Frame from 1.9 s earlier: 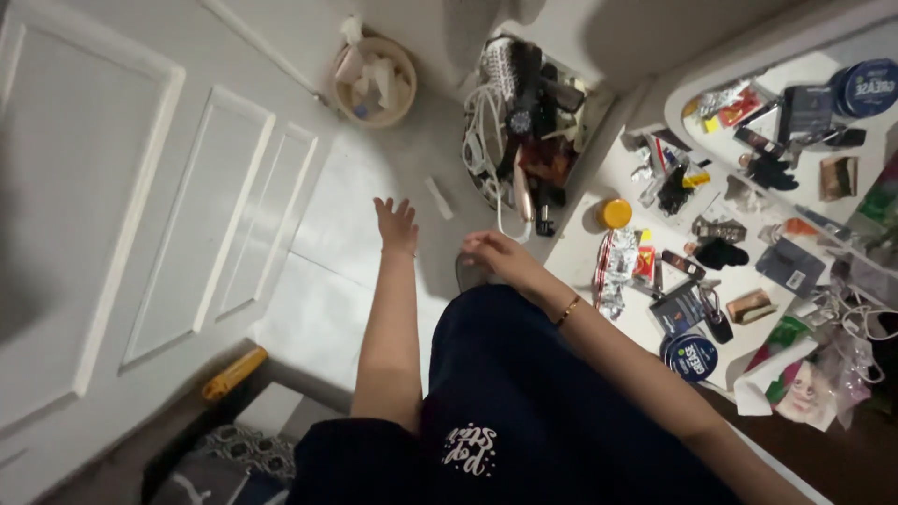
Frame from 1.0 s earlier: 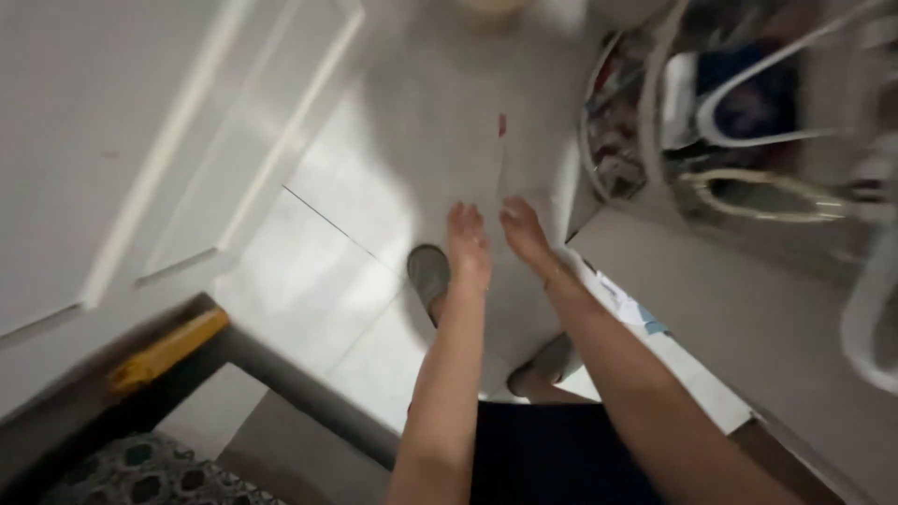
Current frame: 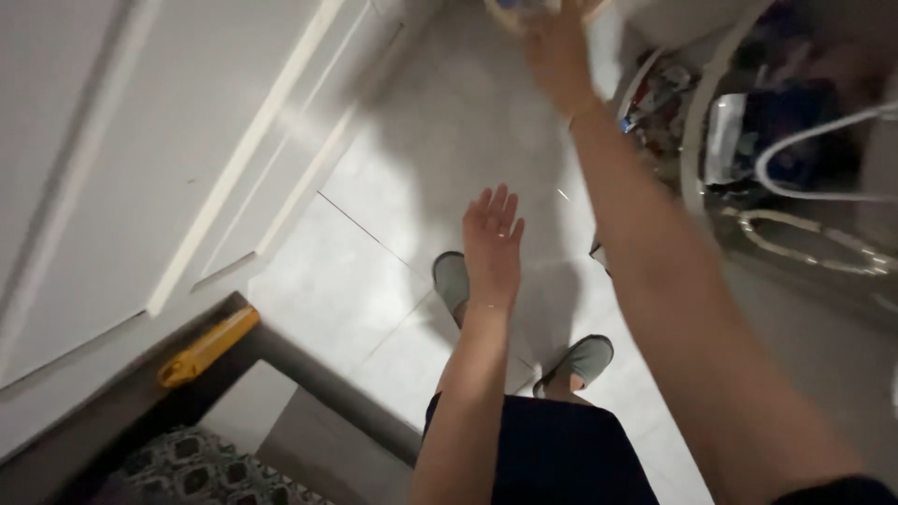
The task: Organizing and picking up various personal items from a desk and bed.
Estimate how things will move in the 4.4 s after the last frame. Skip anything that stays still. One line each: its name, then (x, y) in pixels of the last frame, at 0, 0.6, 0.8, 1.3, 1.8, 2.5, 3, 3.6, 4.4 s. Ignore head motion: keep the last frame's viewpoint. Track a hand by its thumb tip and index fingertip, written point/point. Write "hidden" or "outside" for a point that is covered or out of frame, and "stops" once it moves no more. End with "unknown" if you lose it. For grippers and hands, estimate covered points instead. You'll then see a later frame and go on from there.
white wrapper strip with red end: (614, 53) outside stops
left hand: (474, 204)/(491, 185) (560, 437)/(576, 368) outside/(857, 473) outside/(855, 502) outside outside outside outside outside

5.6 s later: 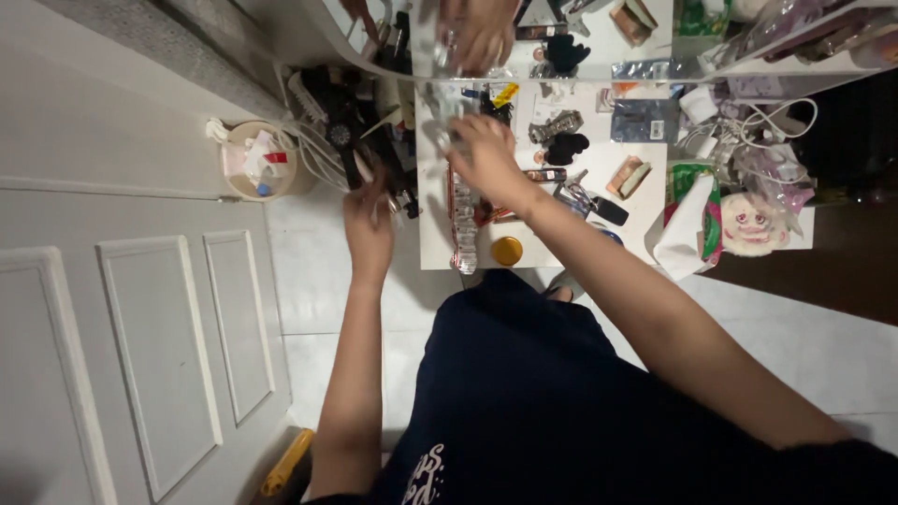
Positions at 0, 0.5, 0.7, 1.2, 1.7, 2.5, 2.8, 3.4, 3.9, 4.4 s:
red sachets: (497, 213) (497, 213) (497, 213) (508, 202) (490, 208) (504, 239) (469, 253) (436, 264) (417, 274) (405, 275)
small red-brown sachet: (376, 205) (414, 215) (423, 210) hidden hidden hidden hidden hidden hidden hidden
green and white zip packet: (445, 112) (445, 181) (448, 165) stops
left hand: (386, 199)/(381, 176) (398, 222)/(399, 211) (415, 220)/(410, 207) (493, 229)/(472, 204) (481, 207)/(460, 172) (509, 243)/(516, 236) (463, 240)/(480, 230) (451, 260)/(453, 251) (430, 268)/(435, 261) (416, 269)/(417, 262)
right hand: (450, 158)/(452, 137) (452, 237)/(452, 213) (478, 227)/(483, 207) (513, 215)/(523, 194) (509, 220)/(499, 185) (516, 244)/(518, 234) (528, 217)/(531, 192) (531, 148)/(530, 124) (497, 143)/(485, 120) (518, 91)/(518, 72)

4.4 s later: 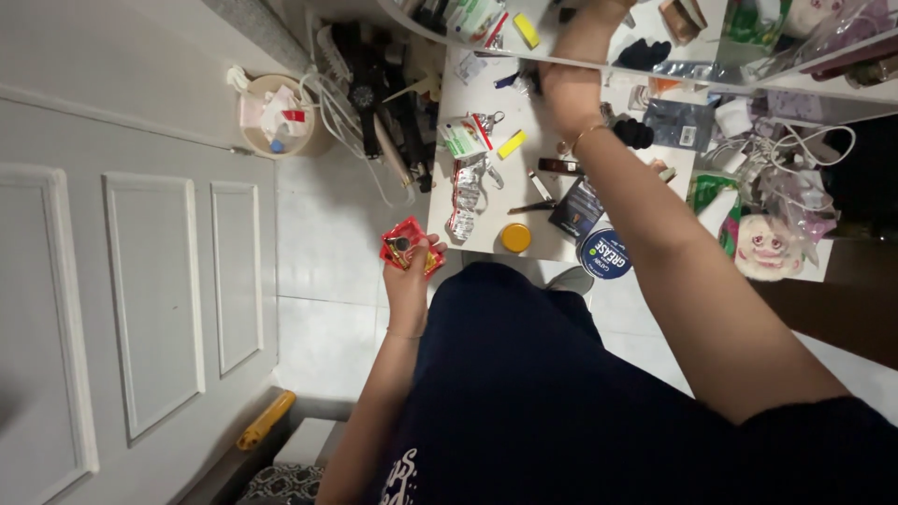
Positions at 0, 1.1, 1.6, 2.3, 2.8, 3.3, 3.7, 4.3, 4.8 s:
red sachets: (411, 247) (392, 247) (384, 263) (380, 265) (367, 278) (361, 284) (359, 298) (372, 370) (256, 306)
clear bag of black hair ties: (535, 81) (554, 80) stops
small clear wrapper scrap: (470, 67) (470, 67) (470, 67) (470, 67) (479, 68) (486, 78) (538, 131) (527, 198) (350, 199)
left hand: (424, 241)/(426, 234) (407, 241)/(411, 234) (396, 254)/(399, 247) (392, 257)/(394, 248) (379, 274)/(381, 267) (371, 279)/(371, 270) (373, 283)/(377, 275) (391, 332)/(392, 323) (294, 277)/(300, 266)
right hand: (553, 75)/(556, 55) (534, 115)/(525, 122) (553, 112)/(594, 85) (554, 76)/(561, 84) (465, 80)/(485, 66) (482, 81)/(487, 68) (542, 118)/(526, 121) (520, 190)/(505, 220) (308, 140)/(294, 164)

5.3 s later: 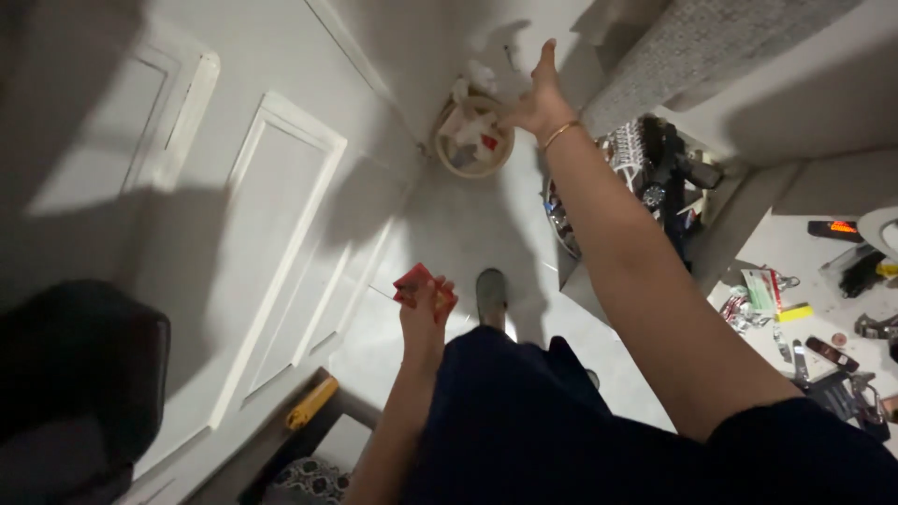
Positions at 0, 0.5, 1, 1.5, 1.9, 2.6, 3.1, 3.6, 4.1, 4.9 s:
red sachets: (424, 292) (450, 252) (576, 276) (644, 398) (703, 425) (781, 403) (794, 446) (763, 490) (655, 462) (681, 402)
round blue grease tin: (834, 450) (834, 450) (834, 450) (834, 450) (848, 450) (897, 474) outside outside (846, 279) hidden
left hand: (431, 284)/(435, 277) (458, 247)/(457, 241) (578, 264)/(584, 262) (654, 383)/(659, 378) (715, 412)/(718, 409) (798, 392)/(792, 385) (802, 432)/(803, 424) (765, 483)/(767, 465) (652, 457)/(652, 435) (683, 392)/(685, 384)
right hand: (554, 43)/(526, 73) (533, 180)/(516, 175) (638, 289)/(613, 272) (829, 486)/(827, 474) (830, 470)/outside (888, 498)/outside outside outside (825, 304)/(879, 271) (859, 430)/outside

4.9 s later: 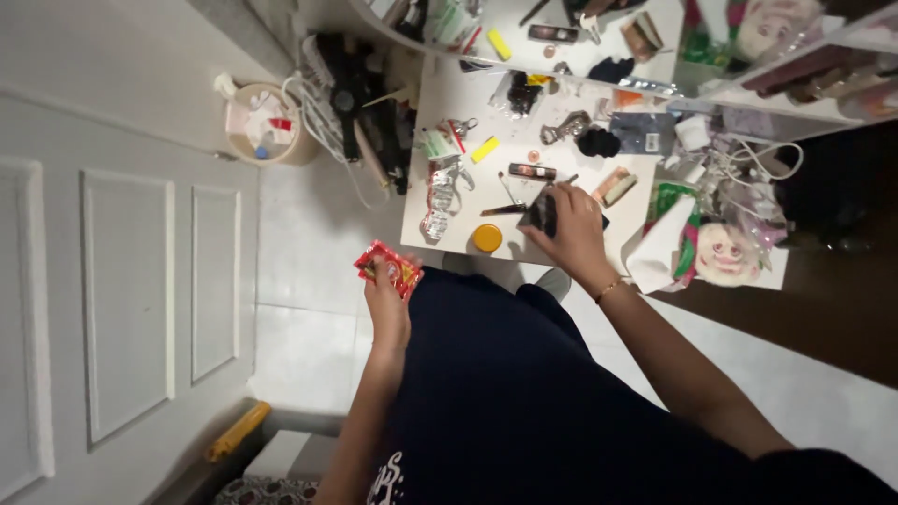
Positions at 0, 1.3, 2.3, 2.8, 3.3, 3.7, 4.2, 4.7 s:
red sachets: (387, 268) (344, 337) (370, 276) (424, 249) (427, 252) (435, 252) (483, 255) (567, 283)
dark cigarette box: (542, 212) (404, 120) hidden hidden hidden hidden hidden hidden
black key fob with carabiner: (588, 212) (588, 212) (588, 212) (586, 218) (535, 227) stops
folded banknotes: (615, 187) (615, 187) (615, 187) (615, 187) (619, 182) (582, 200) (568, 211) (568, 211)
left hand: (375, 257)/(392, 252) (328, 337)/(341, 320) (355, 268)/(369, 258) (413, 234)/(434, 234) (417, 240)/(432, 236) (428, 239)/(443, 234) (477, 240)/(493, 239) (567, 269)/(573, 266)
right hand: (526, 224)/(543, 184) (386, 118)/(370, 131) (416, 210)/(408, 187) (575, 232)/(595, 207) (575, 204)/(588, 189) (582, 199)/(588, 187) (686, 263)/(702, 258) (671, 274)/(663, 279)

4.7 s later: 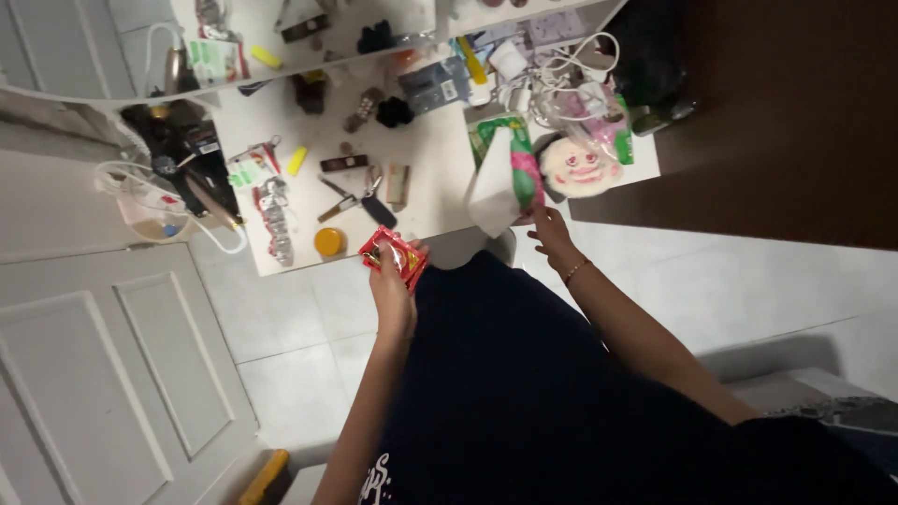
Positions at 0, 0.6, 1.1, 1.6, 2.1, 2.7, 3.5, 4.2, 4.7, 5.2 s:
red sachets: (393, 257) (426, 279) (423, 275) (428, 273) (429, 266) (425, 267) (444, 233) (453, 188) (464, 189) (460, 184)
clear plastic bag with purple print: (592, 119) (593, 112) (643, 97) (653, 62) (707, 85) (658, 48) (595, 92) stops
ID card in clear holder: hidden hidden hidden hidden hidden hidden hidden hidden (397, 156) (416, 156)
left hand: (381, 245)/(398, 238) (414, 273)/(433, 262) (410, 269)/(423, 257) (415, 266)/(429, 254) (416, 257)/(434, 249) (413, 260)/(427, 249) (435, 227)/(450, 220) (459, 188)/(451, 172) stops
right hand: (532, 204)/(536, 210) (581, 162)/(589, 142) (665, 111)/(663, 100) (702, 81)/(721, 49) (767, 54)/(766, 65) (701, 19)/(706, 16) (535, 76)/(545, 71) (521, 47)/(508, 34) (432, 147)/(412, 140) (496, 74)/(502, 41)

